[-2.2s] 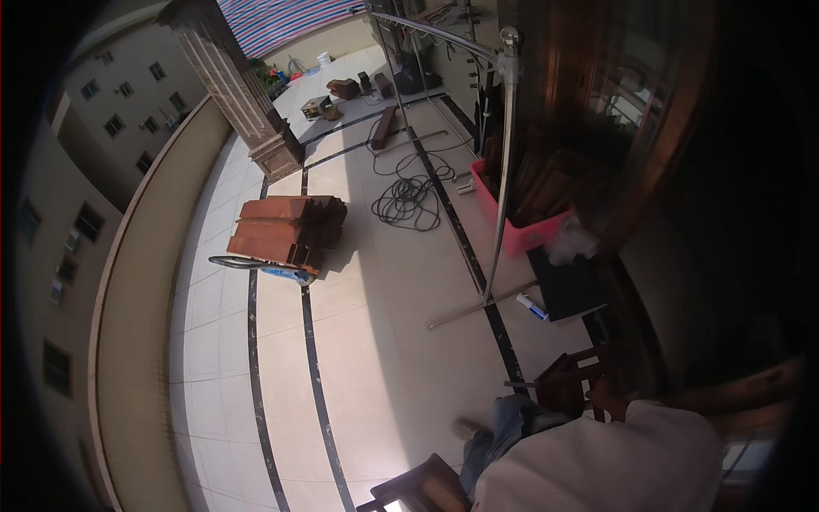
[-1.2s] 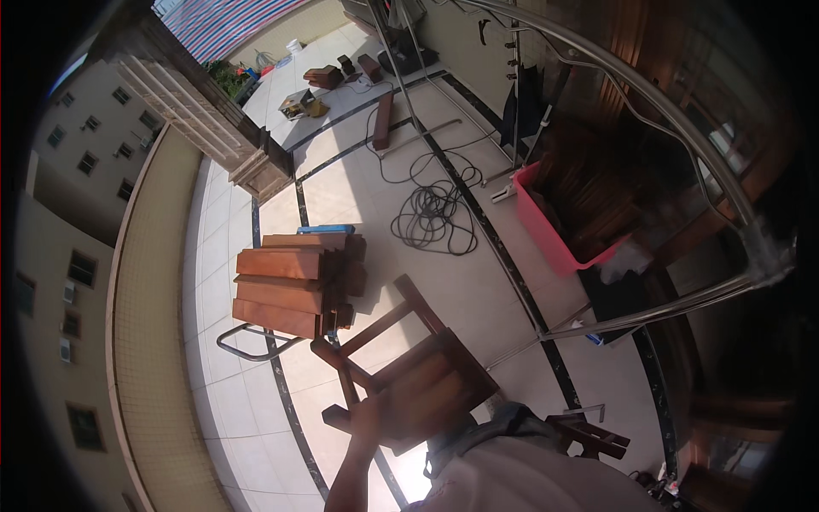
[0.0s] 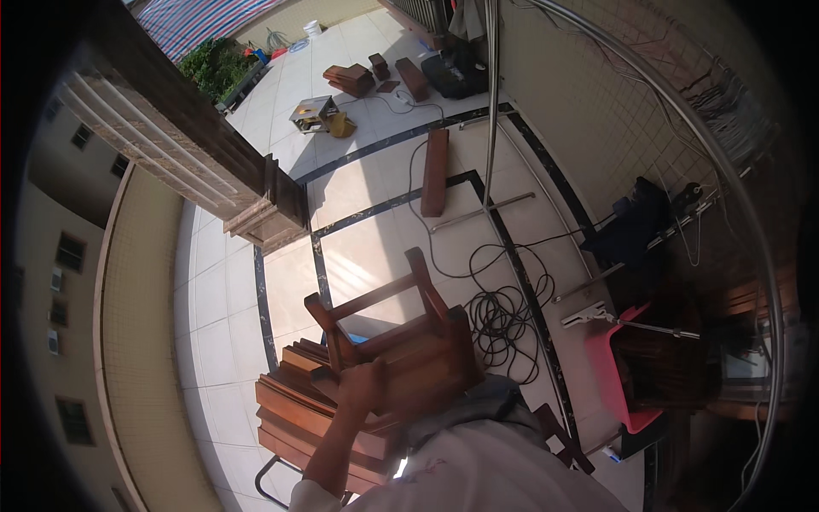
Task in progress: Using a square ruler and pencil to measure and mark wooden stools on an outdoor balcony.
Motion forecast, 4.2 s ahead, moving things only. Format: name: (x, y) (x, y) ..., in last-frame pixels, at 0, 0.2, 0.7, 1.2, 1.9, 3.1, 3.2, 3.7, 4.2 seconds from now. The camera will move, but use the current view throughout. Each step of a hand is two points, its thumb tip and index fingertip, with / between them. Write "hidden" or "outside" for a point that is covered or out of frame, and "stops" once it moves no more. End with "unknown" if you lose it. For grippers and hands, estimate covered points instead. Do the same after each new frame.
small reddish wooden stool: (397, 346) (376, 302) (347, 218) (323, 162) (316, 126) (343, 152) (345, 157) (345, 180) (356, 207)
dark red wooden stool with foot pads: (561, 438) (563, 404) (536, 326) (488, 271) (474, 154) (401, 40) (391, 40) (338, 66) (309, 80)
left hand: (380, 376)/(377, 371) (356, 337)/(352, 329) (328, 242)/(328, 239) (307, 173)/(310, 170) (306, 134)/(305, 134) (336, 147)/(333, 156) (338, 151)/(336, 160) (345, 173)/(343, 175) (358, 203)/(357, 203)
right hand: (556, 411)/(565, 410) (551, 394)/(561, 394) (523, 332)/(533, 338) (479, 275)/(487, 284) (468, 155)/(478, 157) (403, 35)/(409, 34) (392, 33)/(398, 32) (344, 54)/(346, 53) (316, 67)/(317, 67)

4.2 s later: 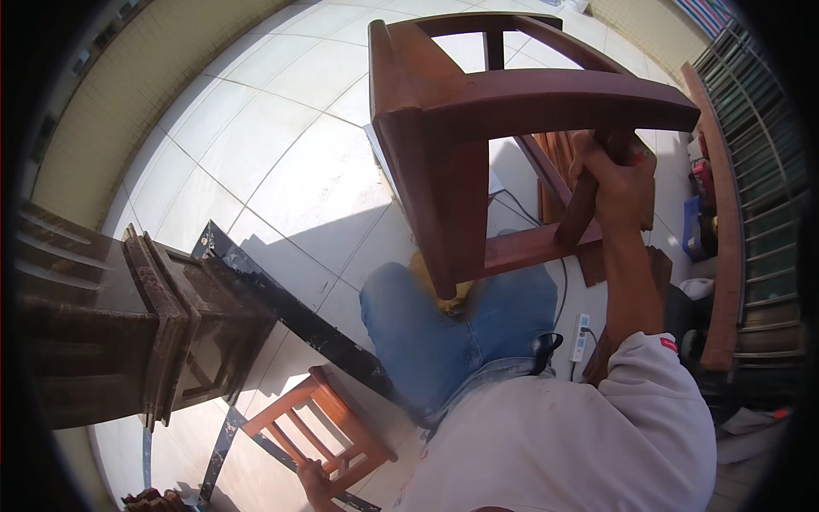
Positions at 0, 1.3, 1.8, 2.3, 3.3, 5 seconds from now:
small reddish wooden stool: (320, 433) (348, 400) stops
dark red wooden stool with foot pads: (493, 147) (351, 222) (331, 207) (337, 211) (344, 199) (353, 149)
red pencil: (636, 159) (400, 288) hidden hidden hidden (355, 167)
right hand: (576, 137)/(578, 139) (375, 287)/(372, 257) (374, 282)/(366, 265) (380, 281)/(376, 269) (384, 267)/(385, 254) (351, 166)/(364, 157)

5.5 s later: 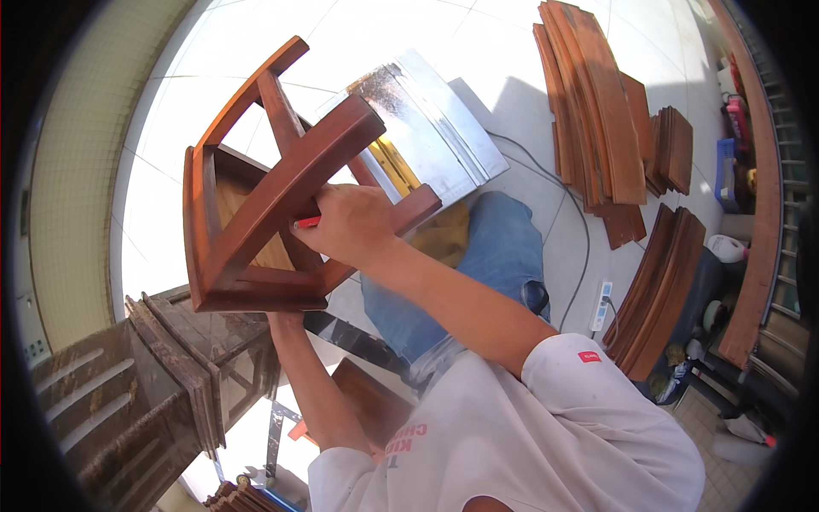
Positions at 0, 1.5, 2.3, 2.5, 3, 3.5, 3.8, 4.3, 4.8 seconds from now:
dark red wooden stool with foot pads: (288, 192) (316, 205) (310, 203) (309, 212) (301, 336) (311, 373) (341, 372) (384, 413) (380, 491)
red pencil: (307, 223) hidden hidden hidden hidden (355, 495) (394, 467) (470, 455) (481, 463)
right hand: (296, 222)/(310, 209) (365, 256)/(372, 236) (355, 264)/(358, 241) (352, 264)/(352, 239) (407, 296)/(398, 302) outside/(367, 470) (390, 493)/(404, 458) (457, 489)/(462, 452) (466, 490)/(436, 462)

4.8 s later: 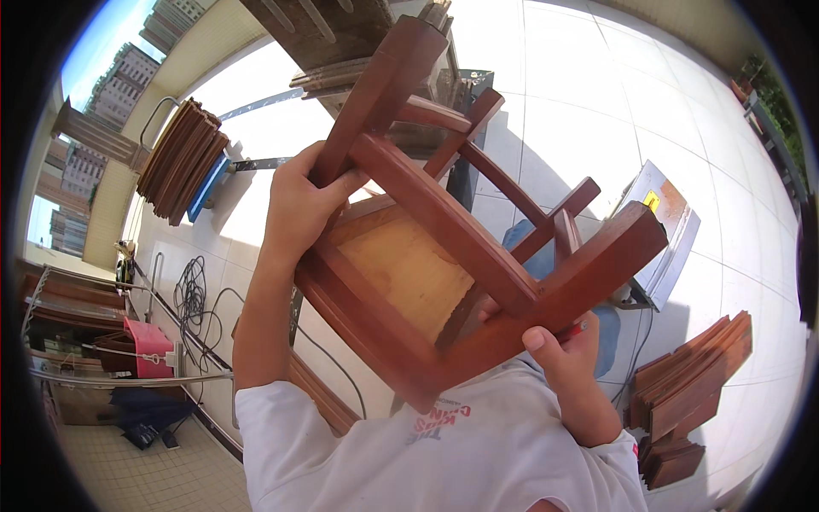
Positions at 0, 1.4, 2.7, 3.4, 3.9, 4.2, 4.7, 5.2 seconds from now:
dark red wooden stool with foot pads: (442, 237) (338, 229) (350, 228) stops
red pencil: (571, 332) (358, 306) hidden hidden hidden (485, 372) (389, 247) (332, 169)
left hand: (366, 177)/(356, 161) (286, 273)/(290, 274) (405, 303)/(400, 299) (492, 347)/(450, 303) (485, 407)/(452, 381) (428, 426)/(420, 417) (281, 404)/(290, 405) (238, 365)/(247, 368)
right hand: (521, 334)/(517, 294) (353, 314)/(361, 288) (325, 462)/(301, 455) (588, 331)/(596, 321) (547, 369)/(554, 365) (483, 367)/(487, 368) (389, 267)/(399, 274) (327, 197)/(335, 194)

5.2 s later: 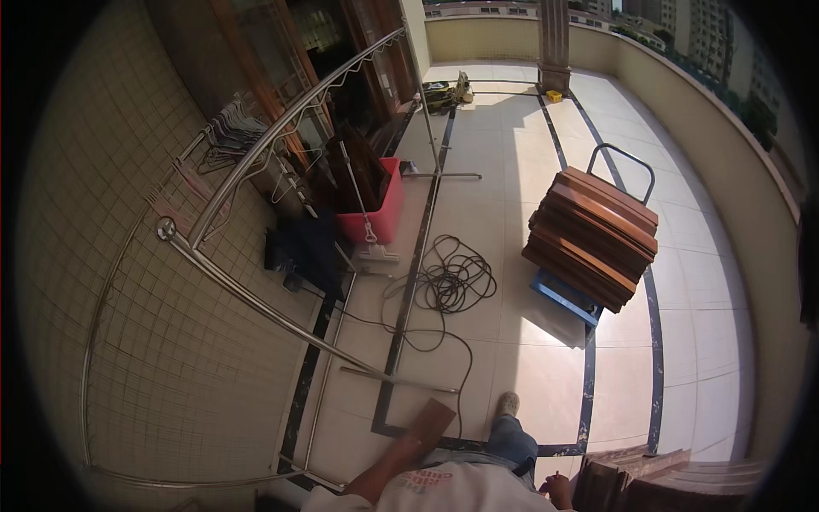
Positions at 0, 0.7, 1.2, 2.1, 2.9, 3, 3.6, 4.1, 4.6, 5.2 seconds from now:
metal square ruler: hidden (434, 140) (434, 140) (434, 140) (434, 140) (434, 140) (432, 145) (454, 137) (469, 98) (487, 116)
red pencil: (558, 476) hidden hidden (551, 189) hidden hidden hidden hidden hidden hidden
left hand: (407, 444)/(405, 442) (437, 378)/(431, 382) (419, 239)/(419, 243) (436, 180)/(439, 184) (406, 107)/(406, 109) (410, 98)/(411, 102) (430, 82)/(431, 84) (422, 105)/(421, 106) (469, 119)/(457, 121) (496, 126)/(492, 132)
right hand: (538, 478)/(540, 479) (573, 342)/(568, 352) (556, 274)/(557, 279) (542, 195)/(544, 197) (469, 149)/(472, 151) (462, 150)/(465, 153) (452, 162)/(455, 161) (478, 153)/(481, 153) (483, 116)/(484, 121) (465, 107)/(470, 108)

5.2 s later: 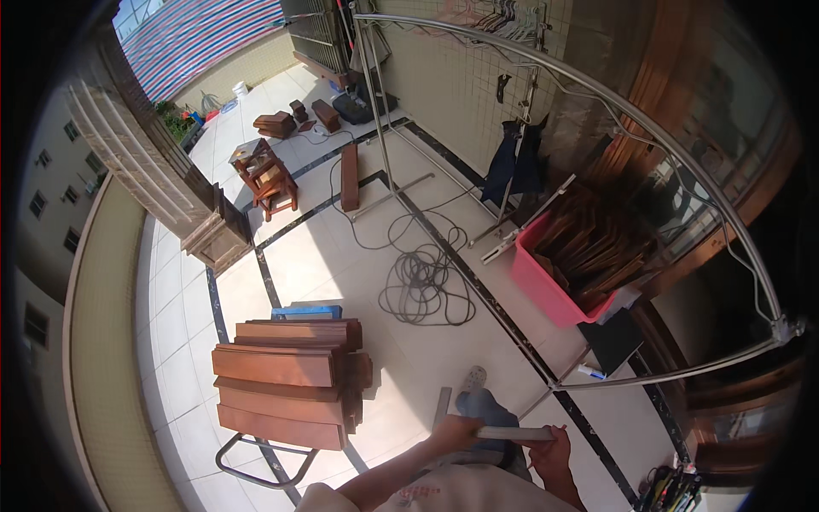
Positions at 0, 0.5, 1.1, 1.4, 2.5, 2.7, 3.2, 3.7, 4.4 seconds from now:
metal square ruler: (499, 433) (426, 306) (343, 202) (325, 171) (298, 107) (316, 100) (329, 94) (309, 138) (312, 146)
left hand: (478, 439)/(478, 427) (423, 330)/(415, 324) (344, 219)/(339, 225) (328, 193)/(326, 200) (289, 132)/(290, 135) (278, 125)/(278, 127) (269, 183)/(272, 190) (268, 205)/(274, 213) (253, 182)/(254, 183)
right hand: (554, 428)/(544, 431) (479, 290)/(470, 295) (381, 189)/(379, 198) (359, 166)/(355, 174) (296, 121)/(295, 128) (322, 92)/(321, 100) (322, 95)/(326, 97) (312, 138)/(318, 138) (320, 149)/(325, 148)

